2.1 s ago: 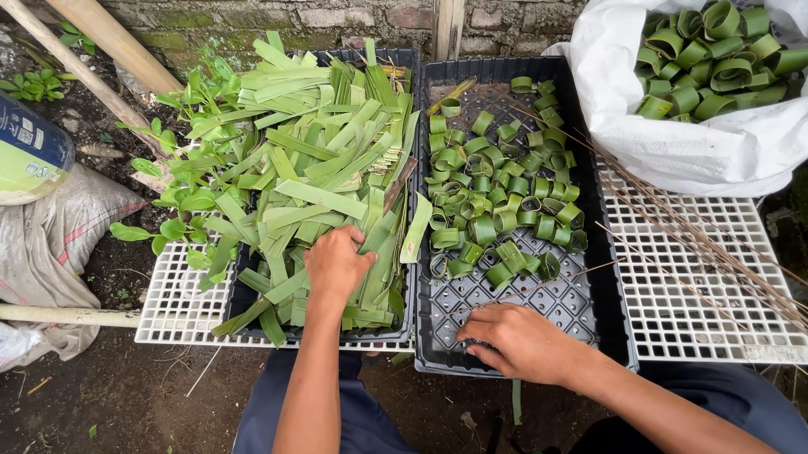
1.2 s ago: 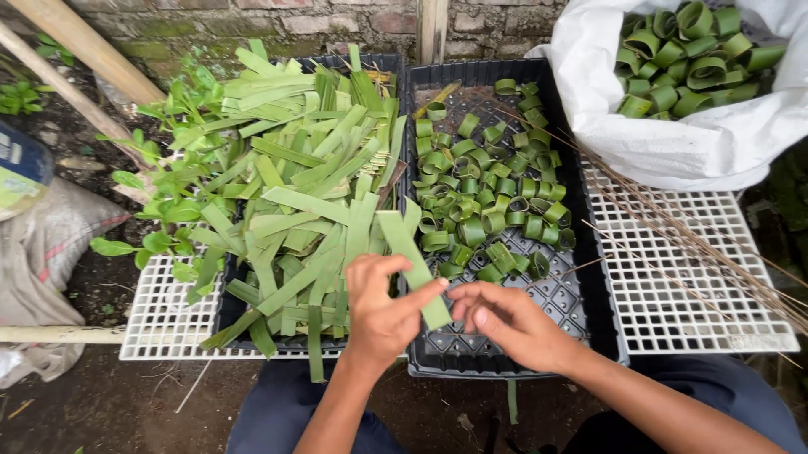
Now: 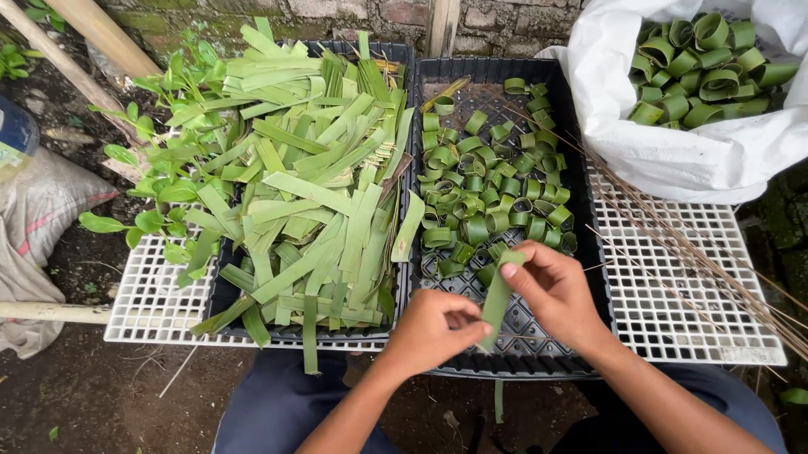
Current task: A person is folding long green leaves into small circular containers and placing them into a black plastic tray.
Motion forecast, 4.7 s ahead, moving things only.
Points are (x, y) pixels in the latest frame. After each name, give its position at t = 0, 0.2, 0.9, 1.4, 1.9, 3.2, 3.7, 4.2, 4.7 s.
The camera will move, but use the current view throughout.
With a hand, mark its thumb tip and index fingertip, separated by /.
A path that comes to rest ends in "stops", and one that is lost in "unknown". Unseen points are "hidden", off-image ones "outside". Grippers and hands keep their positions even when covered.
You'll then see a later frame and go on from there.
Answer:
flat green leaf strip: (499, 299) (468, 289) (430, 259) (414, 259) (407, 288) (300, 138) (310, 102) stops
green leaf strip: hidden hidden hidden hidden hidden hidden hidden (294, 221) (455, 251)
left hand: (490, 331)/(489, 331) (473, 299)/(474, 308) (461, 301)/(454, 310) (474, 300)/(476, 297) (462, 290)/(464, 294) (348, 199)/(316, 181) (352, 230)/(353, 229) (314, 227)/(315, 222) (459, 281)/(466, 275)
right hand: (502, 271)/(496, 273) (503, 278)/(492, 254) (472, 317)/(470, 323) (482, 301)/(480, 308) (476, 329)/(475, 335) (470, 316)/(460, 306) (469, 324)/(464, 322) (472, 329)/(466, 326) (484, 300)/(467, 301)

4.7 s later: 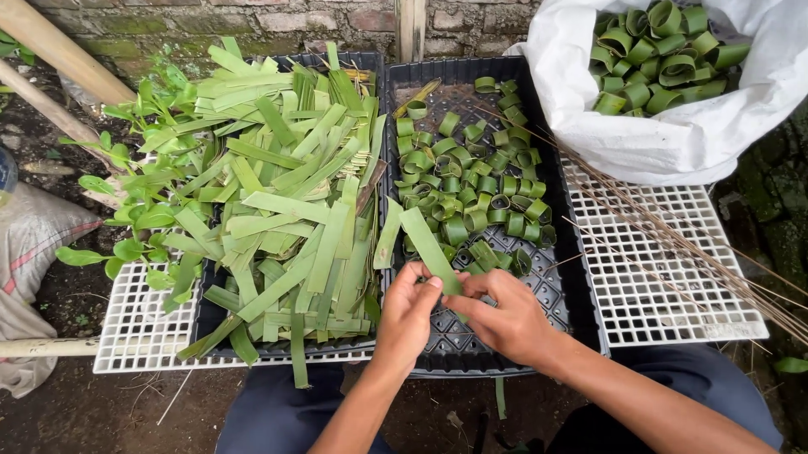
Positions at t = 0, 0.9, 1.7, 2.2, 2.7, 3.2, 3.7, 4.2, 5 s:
green leaf strip: (431, 255) (439, 292) (464, 303) (456, 302) (458, 293) (455, 293) (457, 288) (453, 283) (418, 275)
left hand: (437, 284)/(444, 278) (433, 283)/(438, 283) (451, 303)/(462, 299) (446, 304)/(456, 297) (449, 301)/(452, 306) (449, 301)/(453, 306) (453, 298)/(456, 303) (463, 298)/(466, 290) (423, 292)/(428, 280)
right hand: (463, 300)/(446, 303) (449, 333)/(446, 323) (469, 301)/(461, 308) (463, 314)/(452, 311) (468, 303)/(456, 300) (462, 312)/(449, 291) (461, 314)/(455, 312) (459, 301)/(460, 305) (454, 328)/(446, 331)

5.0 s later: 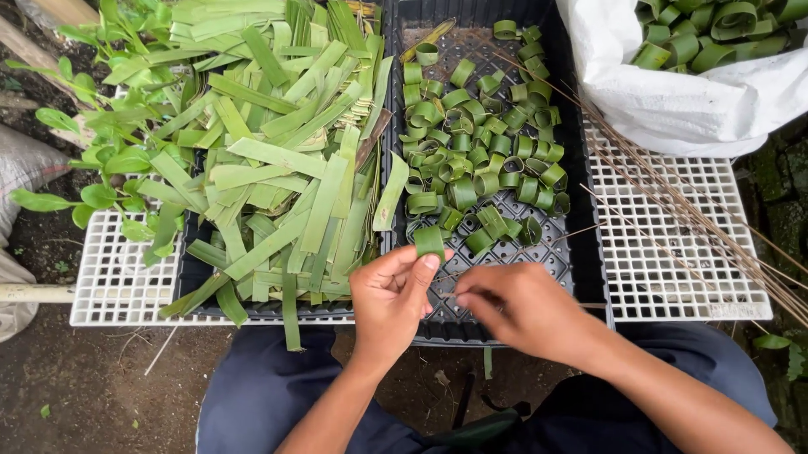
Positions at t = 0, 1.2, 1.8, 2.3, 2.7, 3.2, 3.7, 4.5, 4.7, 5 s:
green leaf strip: (429, 242) (477, 276) (473, 275) (471, 270) (466, 260) (468, 263) (473, 266) (476, 272) (475, 278) (476, 286)
thin brown stick: (518, 299) (554, 288) (545, 291) (549, 286) (553, 282) (558, 276) (557, 279) hidden hidden hidden
left hand: (434, 261)/(440, 248) (468, 285)/(476, 276) (459, 284)/(475, 276) (456, 275)/(476, 272) (458, 279)/(464, 255) (462, 283)/(469, 255) (471, 289)/(474, 266) (463, 291)/(473, 282) (465, 292)/(473, 297) (470, 295)/(477, 295)
right hand: (464, 300)/(455, 303) (487, 287)/(499, 297) (481, 283)/(482, 295) (471, 275)/(476, 287) (487, 266)/(475, 270) (494, 268)/(485, 273) (480, 282)/(478, 281) (486, 281)/(487, 288) (480, 294)/(477, 290) (480, 298)/(477, 296)

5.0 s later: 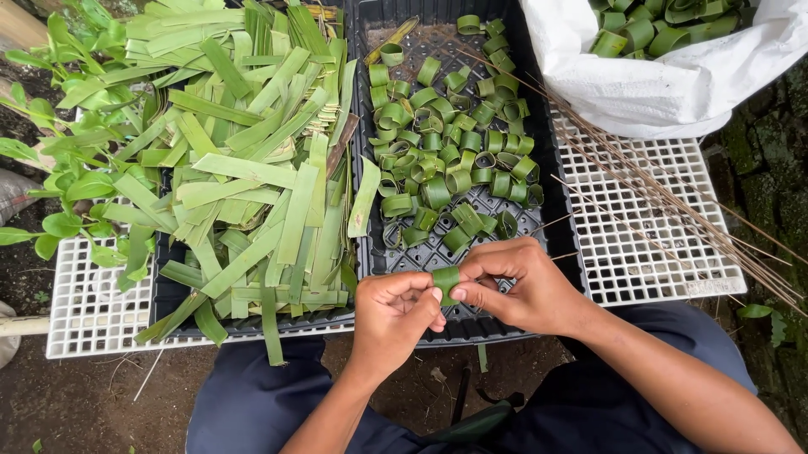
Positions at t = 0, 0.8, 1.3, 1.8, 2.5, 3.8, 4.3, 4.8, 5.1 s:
green leaf strip: (446, 282) (448, 278) (445, 268) (441, 268) (428, 260) (456, 242) (453, 244) (463, 215) (463, 215)
green leaf strip: (294, 212) (294, 212) (294, 212) (294, 212) (294, 212) (292, 210) (381, 199) (412, 219) (421, 238)
left hand: (442, 291)/(449, 291) (442, 288)/(449, 285) (445, 287)/(443, 283) (445, 277)/(445, 271) (428, 273)/(430, 272) (286, 210)/(287, 208) (369, 197)/(371, 198) (407, 222)/(409, 222) (420, 222)/(414, 240)
right hand: (449, 295)/(446, 293) (461, 286)/(461, 281) (461, 281)/(461, 276) (454, 272)/(461, 272) (463, 268)/(469, 266) (476, 251)/(466, 242) (450, 260)/(435, 233) (446, 260)/(438, 238) (446, 275)/(434, 268)

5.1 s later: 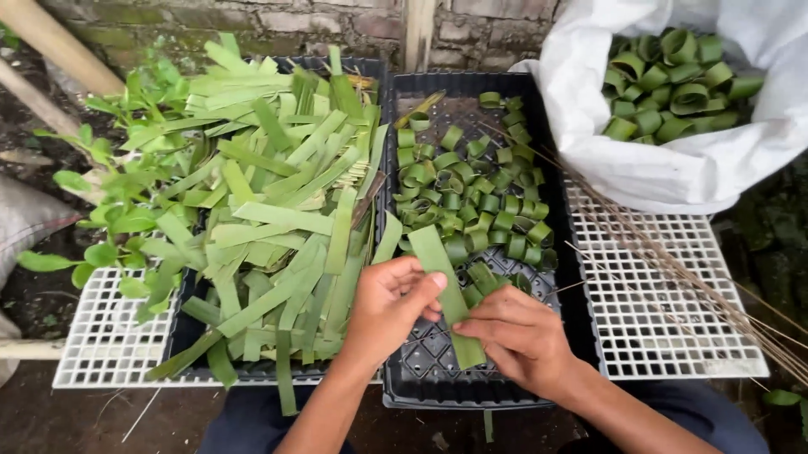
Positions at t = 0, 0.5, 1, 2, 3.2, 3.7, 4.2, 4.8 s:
green leaf strip: (446, 296) (466, 288) (471, 298) (487, 301) (478, 293) (486, 292) (516, 331) (491, 304)
left hand: (443, 280)/(437, 297) (452, 280)/(453, 275) (452, 284)/(461, 275) (466, 306)/(477, 301) (474, 305)/(478, 312) (474, 312)/(483, 314) (487, 345)/(499, 342) (475, 321)/(485, 319)
right hand: (467, 335)/(456, 327) (480, 330)/(470, 316) (470, 312)/(468, 318) (508, 298)/(479, 322) (485, 315)/(485, 306) (490, 317)/(492, 308) (495, 372)/(494, 313) (484, 358)/(487, 281)

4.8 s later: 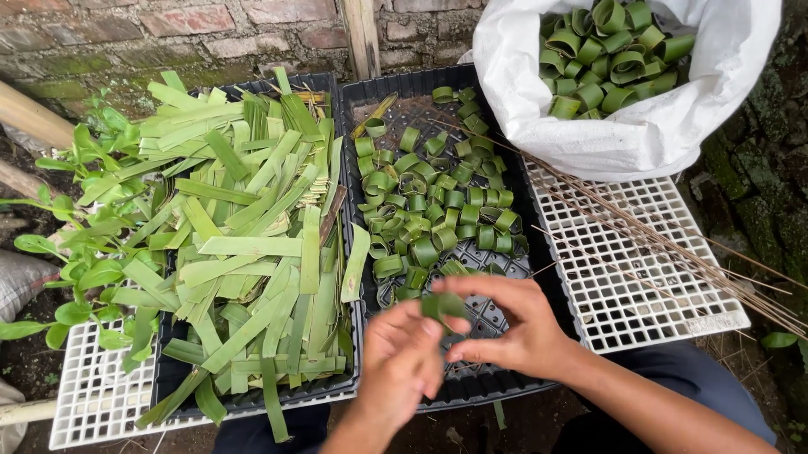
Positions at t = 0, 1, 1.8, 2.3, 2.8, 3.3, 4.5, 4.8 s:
green leaf strip: (443, 309) (381, 292) (419, 314) (428, 325) (433, 324) (422, 309) (432, 306) (432, 311)
left hand: (439, 325)/(450, 320) (384, 305)/(397, 296) (427, 330)/(431, 315) (424, 335)/(427, 326) (425, 332)/(436, 322) (428, 328)/(433, 322) (426, 324)/(428, 312) (429, 329)/(434, 323)
right hand: (449, 362)/(442, 284) (443, 346)/(418, 350) (440, 330)/(449, 327) (444, 336)/(458, 344) (445, 333)/(451, 341) (439, 325)/(440, 320) (435, 325)/(437, 332) (434, 334)/(439, 339)

